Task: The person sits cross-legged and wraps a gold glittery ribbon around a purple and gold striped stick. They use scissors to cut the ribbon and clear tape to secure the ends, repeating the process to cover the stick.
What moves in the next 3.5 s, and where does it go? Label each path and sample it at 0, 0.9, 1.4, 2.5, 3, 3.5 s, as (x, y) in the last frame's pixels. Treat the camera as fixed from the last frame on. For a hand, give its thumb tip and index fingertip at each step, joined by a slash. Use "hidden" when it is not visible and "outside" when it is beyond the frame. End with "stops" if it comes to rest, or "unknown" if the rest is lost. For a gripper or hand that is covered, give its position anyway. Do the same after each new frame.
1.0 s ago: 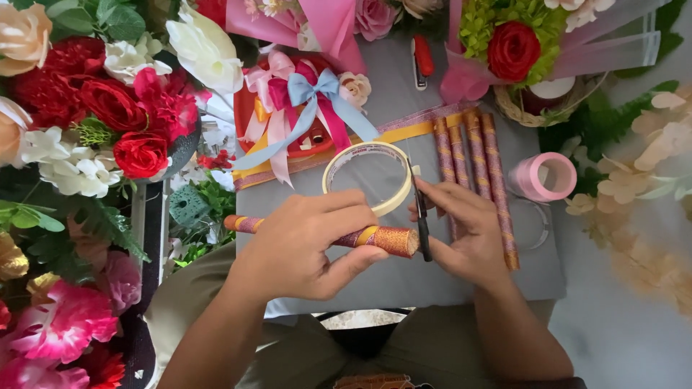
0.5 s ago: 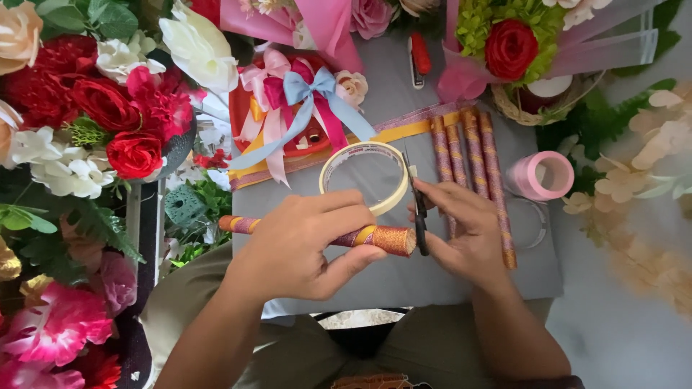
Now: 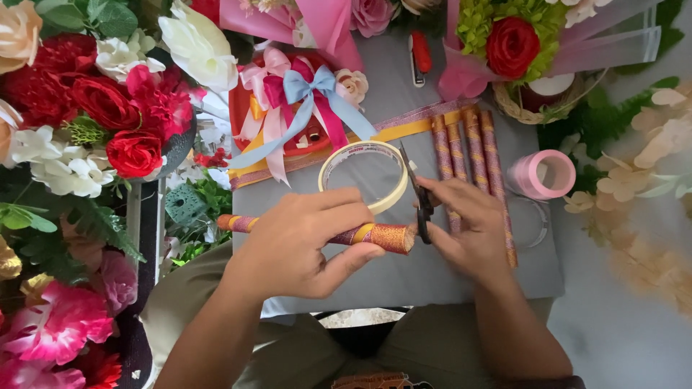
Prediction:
purple and gold striped stick: (316, 231) (302, 247) (280, 233) (259, 223) (259, 230) (268, 229)
black-handled scissors: (419, 197) (400, 208) (398, 216) (355, 215) stops
roll of whitish tape: (363, 177) (350, 214) stops
left hand: (376, 244)/(347, 245) (381, 246)/(361, 248) (355, 220)/(348, 225) (323, 196)/(314, 219) (323, 207)/(315, 227) (330, 206)/(321, 229)
right hand: (426, 215)/(418, 181) (412, 220)/(405, 194) (417, 228)/(407, 204) (380, 196)/(386, 196) (361, 207)/(362, 206) (359, 200)/(365, 202)

